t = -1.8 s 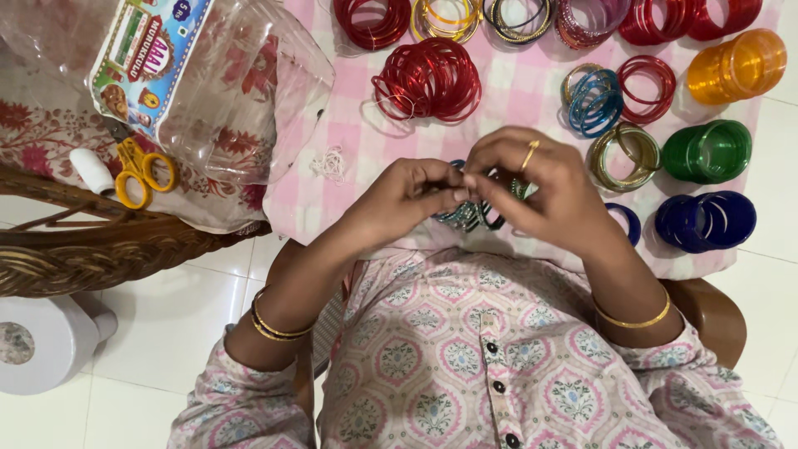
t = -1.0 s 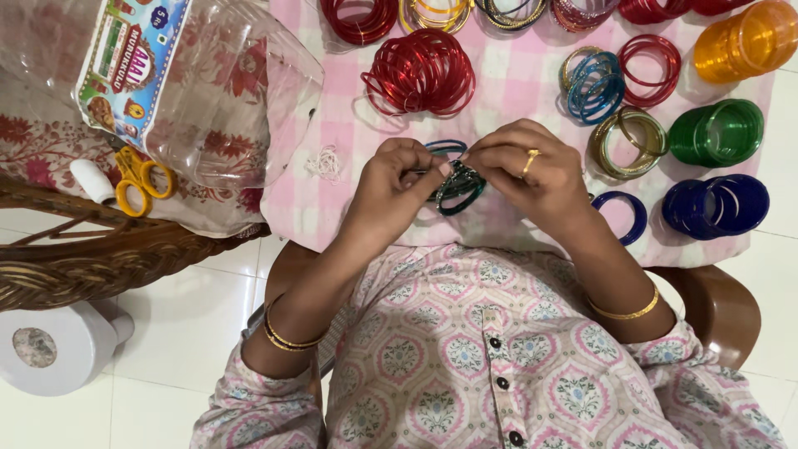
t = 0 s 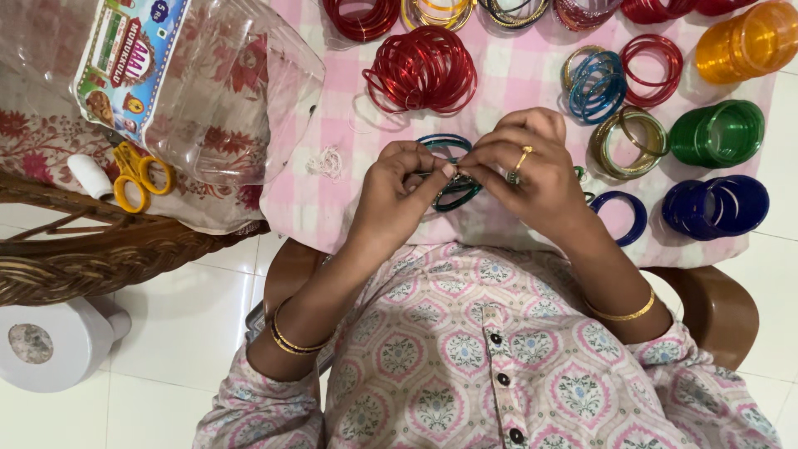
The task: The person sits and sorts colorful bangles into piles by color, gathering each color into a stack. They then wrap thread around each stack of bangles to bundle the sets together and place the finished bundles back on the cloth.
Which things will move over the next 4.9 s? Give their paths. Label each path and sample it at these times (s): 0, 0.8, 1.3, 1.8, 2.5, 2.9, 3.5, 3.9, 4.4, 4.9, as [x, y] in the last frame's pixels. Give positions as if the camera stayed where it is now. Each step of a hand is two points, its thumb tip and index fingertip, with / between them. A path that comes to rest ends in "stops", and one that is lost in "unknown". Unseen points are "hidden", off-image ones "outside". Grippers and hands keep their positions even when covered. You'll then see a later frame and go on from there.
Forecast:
teal bangle bundle: [449, 172] [444, 155] [441, 158] [448, 159] [447, 169] [446, 159] [550, 42] [537, 66] [533, 76] [533, 76]
single green bangle: hidden hidden hidden hidden hidden hidden hidden [548, 236] [542, 233] [549, 186]
left hand: [449, 170]/[445, 172] [449, 170]/[448, 169] [447, 168]/[441, 164] [448, 169]/[445, 167] [432, 171]/[428, 169] [446, 172]/[447, 155] [411, 136]/[400, 107] [400, 133]/[389, 104] [393, 129]/[385, 103] [320, 140]/[310, 119]
right hand: [468, 173]/[469, 160] [458, 174]/[468, 165] [466, 175]/[472, 166] [465, 177]/[471, 167] [478, 177]/[486, 167] [465, 174]/[489, 115] [531, 83]/[527, 37] [517, 110]/[515, 59] [567, 257]/[561, 243] [562, 203]/[582, 191]

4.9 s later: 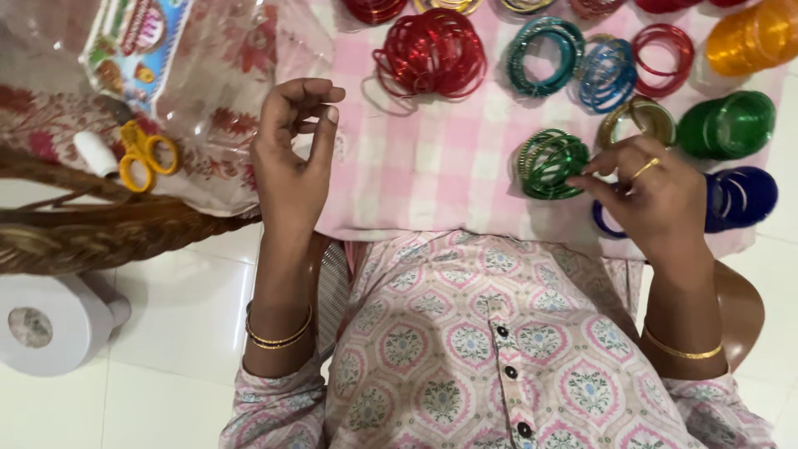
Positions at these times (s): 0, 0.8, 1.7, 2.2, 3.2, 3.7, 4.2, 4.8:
black and gold bangle set: [526, 5] [526, 5] [526, 5] [526, 5] [526, 5] [526, 5] [526, 5] outside
tangle of white thread: hidden [380, 154] [438, 166] [412, 168] [363, 173] [363, 173] hidden hidden
piece of white thread: hidden hidden [450, 153] [557, 115] [496, 172] [507, 165] [446, 103] [432, 107]
left hand: [331, 111]/[322, 88] [393, 155]/[389, 146] [452, 167]/[456, 145] [413, 149]/[417, 138] [476, 140]/[495, 78] [478, 166]/[490, 161] [450, 113]/[451, 112] [443, 109]/[445, 104]
right hand: [573, 185]/[594, 173] [523, 158]/[531, 150] [467, 152]/[469, 147] [577, 111]/[571, 108] [515, 180]/[519, 177] [524, 169]/[522, 162] [528, 11]/outside [518, 17]/outside

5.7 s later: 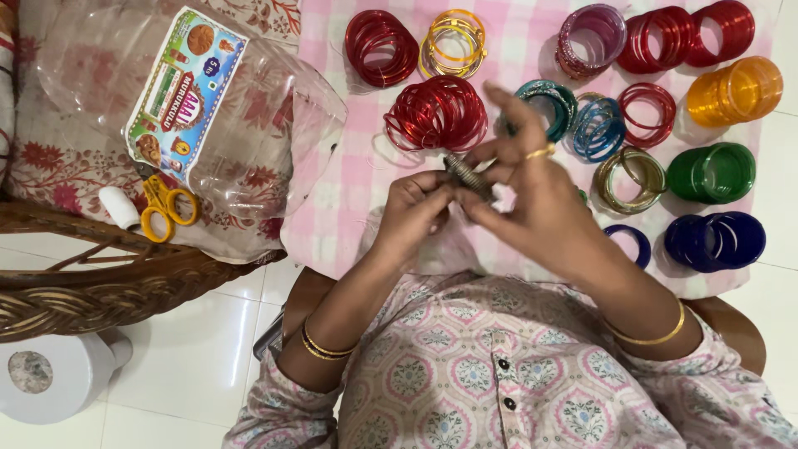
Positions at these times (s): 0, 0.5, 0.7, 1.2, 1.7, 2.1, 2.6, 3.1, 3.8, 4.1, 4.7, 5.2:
black and gold bangle set: [468, 177] [451, 190] [450, 186] [445, 181] [442, 179] [443, 181] [446, 186] [456, 191] [465, 195] [469, 195] stops
yellow and gold bangle set: [453, 45] [453, 45] [453, 45] [453, 45] [462, 36] [501, 45] [485, 158] [483, 185] [496, 188] [498, 190] [488, 197] [485, 195]
single orange bangle: hidden hidden hidden hidden hidden hidden hidden hidden [514, 178] [532, 167] [779, 85] [738, 98]
left hand: [455, 180]/[465, 179] [456, 184]/[473, 180] [453, 184]/[468, 182] [450, 174]/[466, 172] [451, 172]/[467, 172] [452, 175]/[468, 173] [453, 181]/[465, 176] [460, 191]/[470, 193] [469, 194]/[474, 201] [471, 195]/[474, 201] [466, 199]/[489, 188] [465, 198]/[487, 185]
right hand: [463, 201]/[497, 92] [481, 200]/[488, 120] [488, 188]/[492, 134] [489, 71]/[459, 12] [488, 77]/[461, 20] [513, 54]/outside [503, 176]/[516, 110] [505, 204]/[526, 122] [537, 202]/[560, 129] [547, 199]/[577, 128] [758, 139]/[770, 116] [731, 145]/[749, 115]

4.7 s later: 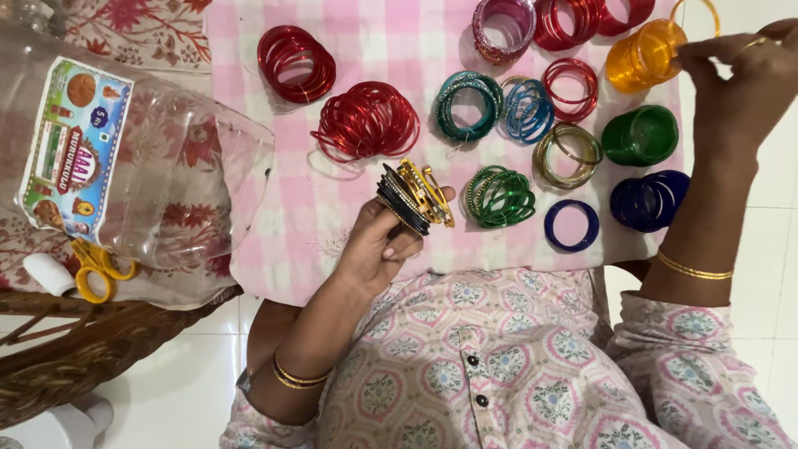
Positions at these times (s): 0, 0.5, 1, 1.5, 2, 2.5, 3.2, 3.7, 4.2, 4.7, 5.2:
black and gold bangle set: [403, 202] [401, 201] [407, 201] [413, 208] [417, 210] [419, 211] [411, 200] [396, 195] [390, 201] [411, 169] [411, 189]
yellow and gold bangle set: [426, 192] [422, 191] [428, 195] [431, 199] [434, 200] [433, 200] [421, 194] [399, 200] [388, 214] [368, 216] [376, 238]
single orange bangle: [694, 22] [659, 42] hidden hidden hidden hidden hidden hidden hidden hidden hidden
piece of white thread: hidden hidden hidden hidden hidden hidden [441, 171] [434, 198] [425, 210] [401, 214] [414, 191]
left hand: [408, 197]/[430, 181] [406, 196]/[427, 178] [412, 204]/[428, 203] [417, 206]/[429, 215] [425, 212]/[427, 224] [424, 210]/[425, 218] [413, 201]/[420, 201] [388, 203]/[390, 194] [373, 174]/[372, 176] [406, 157]/[394, 160] [402, 201]/[410, 194]
right hand: [686, 79]/[692, 54] [662, 90]/[671, 57] [465, 188]/[456, 169] [453, 189]/[448, 180] [460, 193]/[442, 186] [456, 192]/[441, 187] [454, 174]/[456, 163] [447, 200]/[455, 176] [440, 209]/[452, 188] [413, 210]/[430, 195] [431, 174]/[461, 168]

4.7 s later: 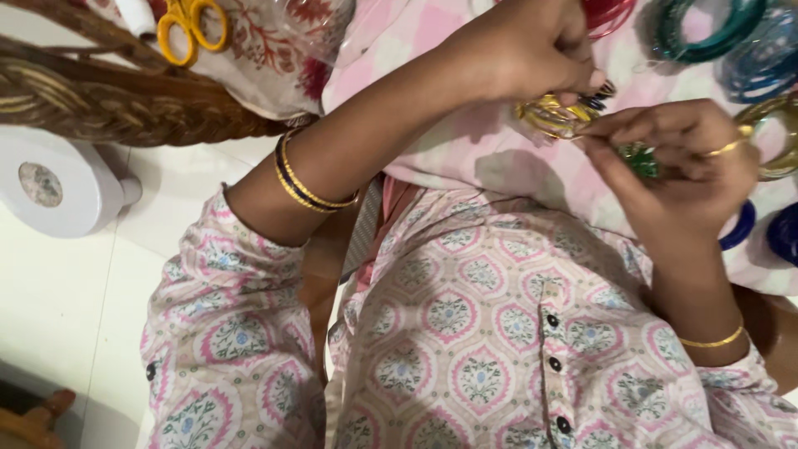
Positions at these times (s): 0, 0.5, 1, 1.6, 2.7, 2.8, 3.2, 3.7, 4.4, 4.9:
black and gold bangle set: [597, 96] [598, 115] [582, 121] [564, 125] [562, 124] [563, 124] [571, 117] [551, 126] [546, 124] [544, 128]
yellow and gold bangle set: [554, 116] [570, 142] [555, 113] [539, 130] [532, 127] [529, 125] [539, 156] [526, 146] [525, 141] [523, 140]
piece of white thread: [576, 136] [600, 119] [583, 110] [561, 123] [551, 125] [549, 123] [549, 138] [539, 130] [533, 127] [529, 126]
left hand: [604, 78]/[583, 77] [588, 121]/[594, 120] [555, 142]/[568, 116] [545, 128]/[544, 128] [522, 121]/[515, 119] [511, 121]/[504, 118] [544, 143]/[552, 138] [527, 131]/[533, 127] [524, 125]/[518, 118] [522, 123]/[522, 123]
right hand: [591, 138]/[634, 129] [625, 110]/[680, 117] [594, 101]/[642, 97] [558, 150]/[583, 137] [580, 130]/[589, 125] [587, 130]/[591, 127] [567, 154]/[577, 144] [556, 142]/[561, 130] [539, 134]/[547, 124] [541, 133]/[547, 123]

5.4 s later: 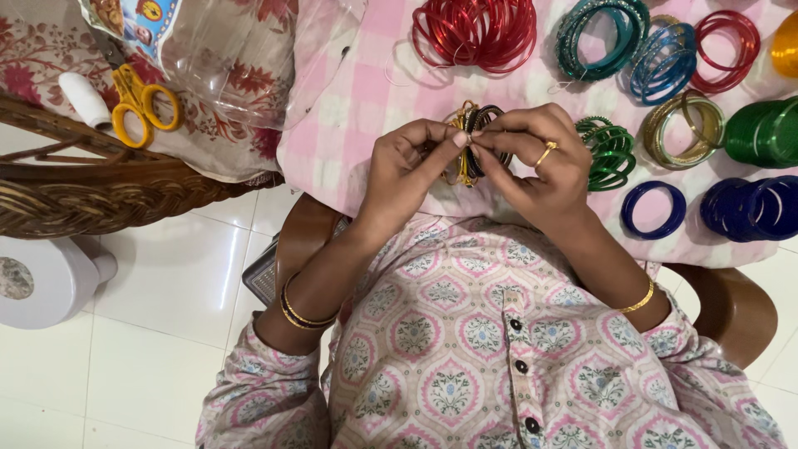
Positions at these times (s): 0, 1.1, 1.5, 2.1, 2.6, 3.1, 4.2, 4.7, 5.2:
black and gold bangle set: [486, 140] [490, 141] [491, 142] [487, 142] [485, 143] [486, 141] [460, 170] stops
yellow and gold bangle set: [464, 152] [468, 154] [468, 152] [462, 149] [458, 146] [457, 144] [438, 152] stops
left hand: [458, 143]/[462, 140] [461, 145]/[467, 142] [462, 146]/[464, 144] [453, 141]/[457, 140] [444, 136]/[446, 137] [439, 140]/[438, 143] [306, 248]/[298, 225] [260, 263]/[250, 255] [401, 154]/[404, 116]
right hand: [479, 150]/[484, 135] [485, 150]/[490, 136] [488, 151]/[500, 140] [492, 145]/[499, 134] [488, 149]/[497, 139] [492, 143]/[500, 131] [458, 202]/[480, 182] [473, 190]/[495, 183] [483, 165]/[490, 143]

